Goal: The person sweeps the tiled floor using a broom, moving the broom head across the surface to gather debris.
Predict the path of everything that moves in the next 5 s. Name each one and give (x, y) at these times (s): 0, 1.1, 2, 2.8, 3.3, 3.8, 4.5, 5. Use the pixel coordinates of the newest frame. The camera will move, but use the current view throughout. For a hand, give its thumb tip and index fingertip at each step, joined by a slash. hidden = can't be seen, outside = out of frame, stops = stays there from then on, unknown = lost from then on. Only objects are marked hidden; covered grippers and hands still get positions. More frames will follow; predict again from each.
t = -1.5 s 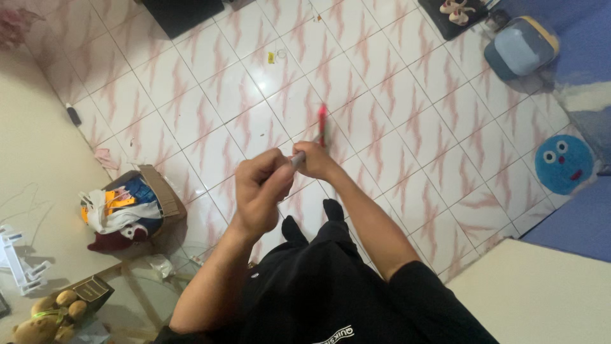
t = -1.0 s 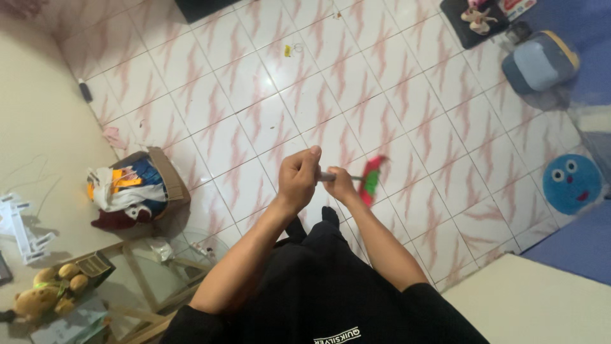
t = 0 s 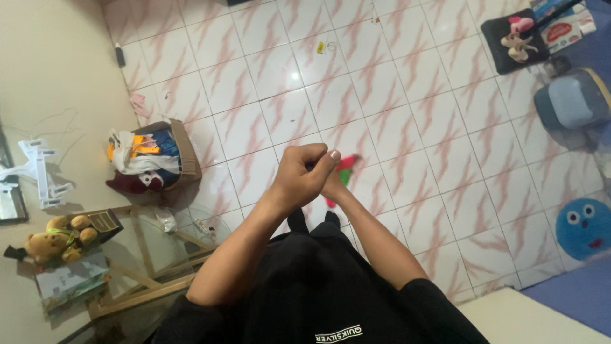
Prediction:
red and green broom with gray handle: (338, 176) (383, 184) (396, 152) (358, 195) (326, 113) (318, 126) (317, 136) (321, 77)
left hand: (334, 154)/(316, 175) (389, 185)/(372, 206) (456, 184)/(433, 200) (389, 132)/(372, 160) (327, 129)/(317, 161) (315, 136)/(280, 80) (322, 111)/(315, 115) (327, 59)/(324, 60)
right hand: (304, 170)/(305, 165) (340, 180)/(338, 180) (373, 163)/(366, 160) (325, 164)/(323, 151) (290, 129)/(289, 127) (313, 137)/(311, 134) (357, 61)/(357, 60) (357, 7)/(369, 8)

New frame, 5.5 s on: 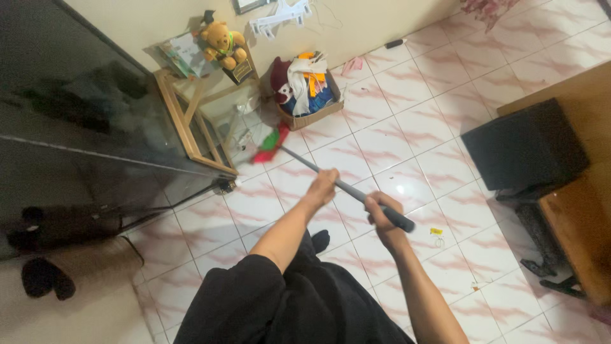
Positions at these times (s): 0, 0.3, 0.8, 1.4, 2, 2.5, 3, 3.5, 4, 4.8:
red and green broom with gray handle: (317, 170) (330, 172) (280, 137) (330, 172) (381, 195) (333, 195) (385, 183) (335, 198) (381, 190) (373, 207)
left hand: (329, 184)/(335, 178) (351, 189)/(355, 182) (297, 153)/(302, 148) (353, 187)/(359, 181) (397, 201)/(402, 195) (350, 196)/(353, 191) (399, 193)/(407, 184) (362, 202)/(357, 189) (411, 191)/(408, 188) (403, 206)/(400, 203)
right hand: (365, 201)/(365, 211) (410, 196)/(413, 213) (315, 161)/(320, 171) (410, 193)/(405, 206) (461, 220)/(462, 233) (409, 201)/(415, 210) (455, 206)/(456, 219) (411, 194)/(409, 204) (488, 183)/(485, 205) (456, 216)/(458, 232)

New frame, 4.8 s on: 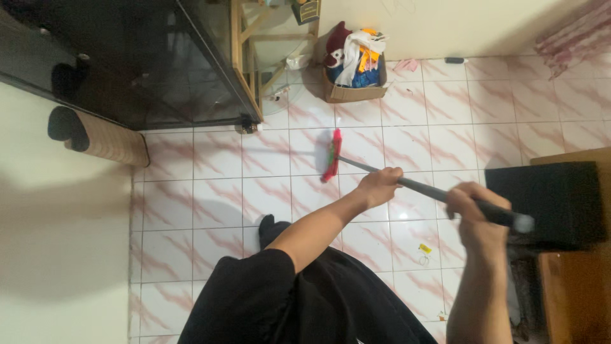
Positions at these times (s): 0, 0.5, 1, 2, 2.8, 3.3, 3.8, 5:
red and green broom with gray handle: (372, 171) (275, 186) (321, 172) (303, 158) (295, 203) (334, 213) (306, 218) (150, 124)
left hand: (399, 185)/(397, 182) (299, 196)/(299, 191) (344, 187)/(348, 183) (332, 176)/(333, 170) (318, 206)/(319, 200) (359, 212)/(359, 208) (328, 216)/(332, 210) (182, 132)/(185, 132)
right hand: (456, 193)/(452, 208) (334, 197)/(337, 208) (361, 197)/(360, 211) (324, 167)/(321, 184) (338, 211)/(335, 225) (416, 225)/(413, 241) (361, 225)/(358, 237) (174, 133)/(176, 139)

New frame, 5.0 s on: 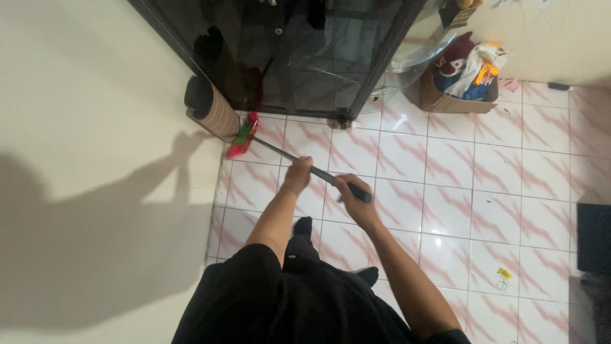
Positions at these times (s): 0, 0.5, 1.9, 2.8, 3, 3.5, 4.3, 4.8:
red and green broom with gray handle: (293, 160) (330, 184) (354, 228) (430, 236) (430, 244) (337, 234) (381, 240) (309, 240)
left hand: (307, 166)/(310, 166) (354, 200)/(357, 199) (369, 249)/(373, 248) (438, 252)/(447, 251) (442, 261)/(452, 258) (351, 239)/(352, 236) (404, 250)/(404, 247) (329, 240)/(328, 237)
right hand: (338, 180)/(336, 185) (419, 218)/(415, 232) (419, 295)/(422, 308) (497, 294)/(492, 304) outside (410, 265)/(406, 273) (536, 290)/(531, 308) (362, 260)/(362, 269)

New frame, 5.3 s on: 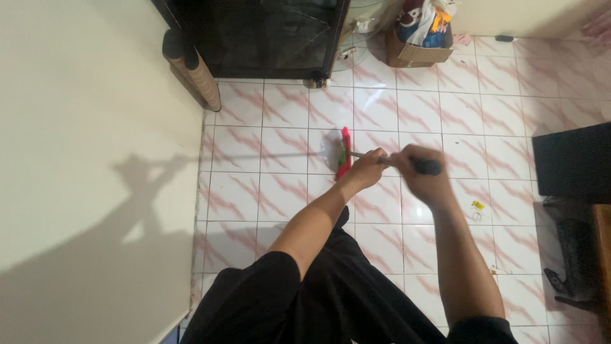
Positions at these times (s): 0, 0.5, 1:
red and green broom with gray handle: (365, 157) (273, 210) (370, 203)
left hand: (388, 162)/(384, 160) (293, 215)/(289, 206) (388, 205)/(385, 203)
right hand: (392, 161)/(396, 171) (338, 208)/(334, 215) (420, 212)/(421, 222)

